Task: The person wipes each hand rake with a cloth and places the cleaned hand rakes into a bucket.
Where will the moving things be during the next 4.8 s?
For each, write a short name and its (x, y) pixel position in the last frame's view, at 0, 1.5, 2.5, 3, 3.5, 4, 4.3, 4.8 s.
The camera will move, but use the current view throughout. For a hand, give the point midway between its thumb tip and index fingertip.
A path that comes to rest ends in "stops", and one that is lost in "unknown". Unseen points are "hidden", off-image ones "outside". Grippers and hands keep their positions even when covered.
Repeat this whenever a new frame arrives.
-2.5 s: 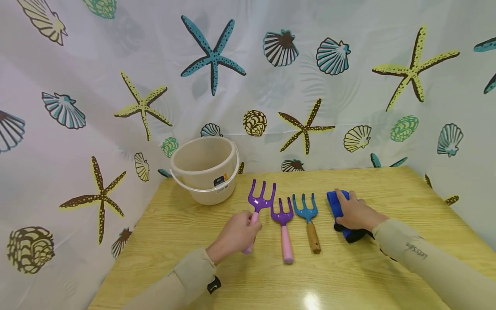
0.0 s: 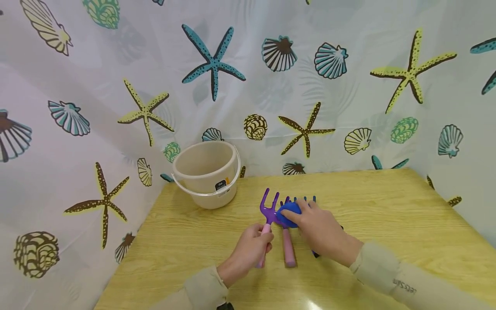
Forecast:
purple hand rake with pink handle: (267, 226) (271, 230) (275, 232) (274, 234) (275, 233) (267, 228) (267, 228) (269, 231)
blue and black cloth: (297, 219) (289, 224) (291, 205) (286, 220) (285, 214) (296, 217) (287, 223) (304, 208)
left hand: (273, 227) (277, 233) (282, 236) (279, 237) (279, 237) (274, 230) stops
right hand: (288, 215) (282, 223) (279, 210) (281, 223) (278, 215) (288, 217) (282, 223) (293, 208)

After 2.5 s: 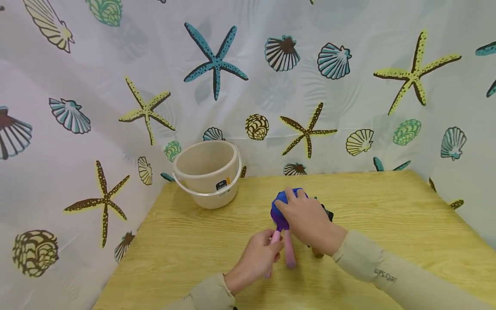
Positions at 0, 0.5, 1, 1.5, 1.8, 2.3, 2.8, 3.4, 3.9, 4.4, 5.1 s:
blue and black cloth: (293, 206) (288, 222) (286, 215) (297, 218) (289, 225) (306, 209) (287, 220) (304, 202) (283, 217) (294, 205) (287, 222)
right hand: (281, 210) (282, 224) (279, 216) (289, 218) (283, 224) (294, 209) (283, 220) (290, 204) (277, 218) (280, 209) (282, 221)

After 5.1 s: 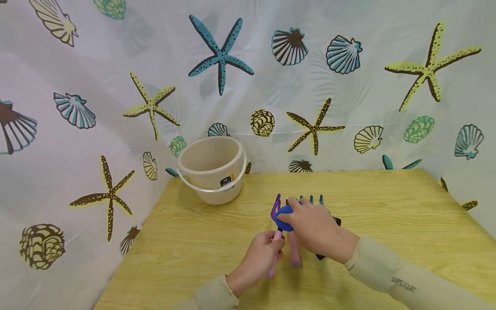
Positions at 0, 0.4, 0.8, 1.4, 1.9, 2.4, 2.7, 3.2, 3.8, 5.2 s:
blue and black cloth: (292, 220) (292, 223) (296, 221) (295, 223) (306, 217) (310, 214) (314, 206) (298, 217) (302, 213) (293, 225)
right hand: (287, 220) (288, 225) (290, 224) (290, 224) (297, 217) (301, 212) (299, 205) (291, 220) (289, 216) (289, 227)

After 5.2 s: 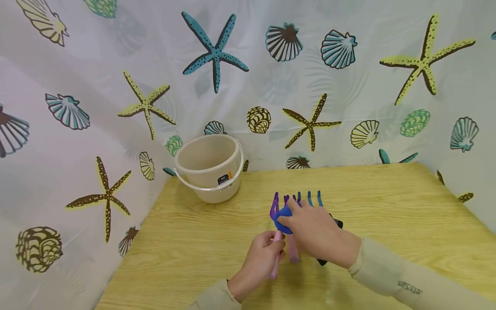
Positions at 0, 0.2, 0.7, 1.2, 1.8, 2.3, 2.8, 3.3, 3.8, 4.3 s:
blue and black cloth: (291, 221) (298, 221) (295, 222) (294, 225) (299, 220) (307, 212) (303, 213) (296, 213) (303, 205) (293, 216)
right hand: (286, 224) (292, 223) (289, 223) (288, 228) (292, 220) (300, 211) (294, 213) (289, 213) (292, 205) (284, 218)

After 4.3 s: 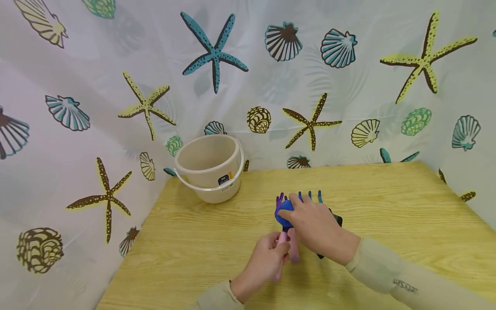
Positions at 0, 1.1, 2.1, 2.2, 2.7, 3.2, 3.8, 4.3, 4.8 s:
blue and black cloth: (293, 216) (297, 224) (300, 224) (298, 226) (311, 218) (311, 219) (311, 220) (300, 228) (309, 212)
right hand: (284, 219) (292, 222) (295, 223) (292, 225) (306, 219) (305, 219) (305, 219) (293, 228) (299, 213)

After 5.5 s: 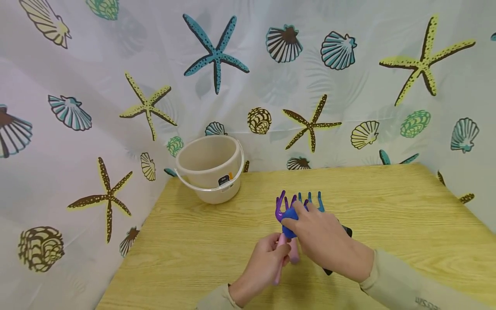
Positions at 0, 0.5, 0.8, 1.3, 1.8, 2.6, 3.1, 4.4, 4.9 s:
blue and black cloth: (297, 225) (295, 220) (296, 221) (309, 205) (297, 224) (305, 233) (311, 226) (307, 224) (300, 224)
left hand: (291, 239) (293, 242) (292, 240) (298, 247) (294, 241) (297, 242) stops
right hand: (291, 226) (288, 220) (290, 221) (297, 207) (292, 223) (301, 233) (305, 227) (301, 222) (294, 224)

